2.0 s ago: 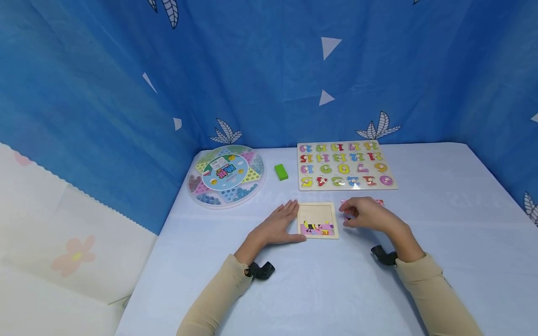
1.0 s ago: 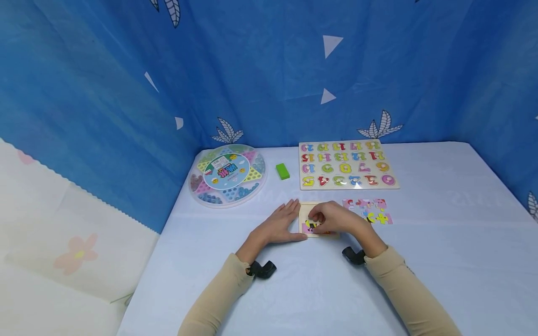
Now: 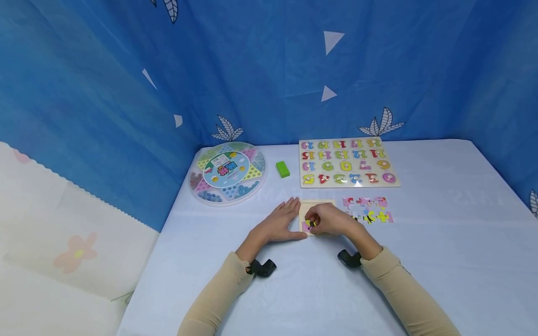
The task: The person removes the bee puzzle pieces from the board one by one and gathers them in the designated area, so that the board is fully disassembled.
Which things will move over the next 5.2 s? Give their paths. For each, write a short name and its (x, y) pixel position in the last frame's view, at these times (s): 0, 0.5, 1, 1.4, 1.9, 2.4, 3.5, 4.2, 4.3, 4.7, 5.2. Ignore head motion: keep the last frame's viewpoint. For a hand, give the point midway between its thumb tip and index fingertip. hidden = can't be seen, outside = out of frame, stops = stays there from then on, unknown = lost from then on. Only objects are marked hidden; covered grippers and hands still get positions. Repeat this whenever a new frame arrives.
pink and yellow corner puzzle piece: (307, 226) (307, 226) (307, 225) (307, 225) (308, 225) (310, 225) (340, 225) (350, 229) stops
right hand: (309, 229) (308, 229) (308, 229) (307, 229) (309, 228) (312, 227) (343, 228) (352, 233) stops

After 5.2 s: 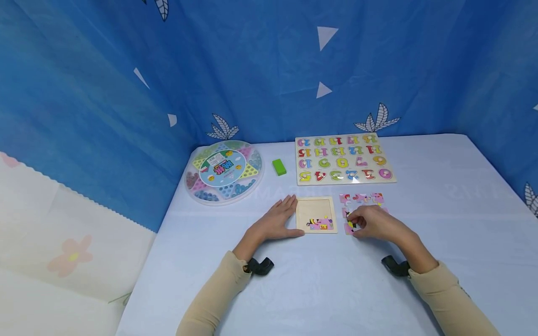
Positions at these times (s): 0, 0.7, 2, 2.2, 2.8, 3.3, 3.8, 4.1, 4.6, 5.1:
right hand: (352, 232) (352, 232) (327, 230) (324, 229) (317, 228) stops

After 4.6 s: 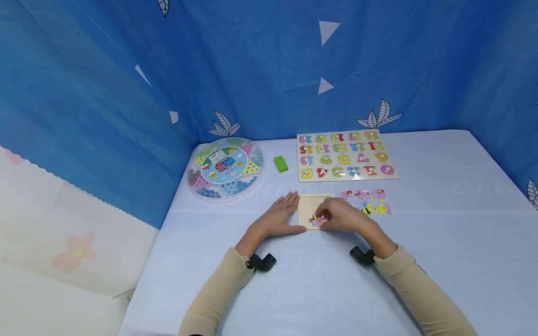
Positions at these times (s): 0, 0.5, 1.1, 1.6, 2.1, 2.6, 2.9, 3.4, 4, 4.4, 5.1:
pink bee-striped edge puzzle piece: (319, 221) (319, 220) (324, 220) (338, 220) (354, 219) (368, 221) stops
right hand: (319, 225) (319, 224) (325, 224) (339, 223) (355, 223) (368, 225) stops

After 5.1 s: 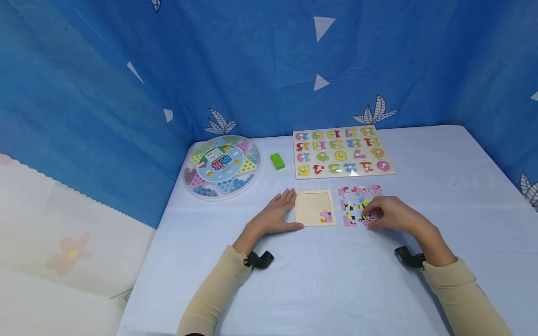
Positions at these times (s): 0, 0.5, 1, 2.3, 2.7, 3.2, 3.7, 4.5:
pink corner puzzle piece with orange patch: (326, 217) (326, 217) (326, 217) (326, 216) (326, 216) (327, 216) (329, 215) (347, 216)
right hand: (366, 224) (356, 223) (341, 220) (326, 219) (326, 220) (327, 218) (329, 218) (347, 217)

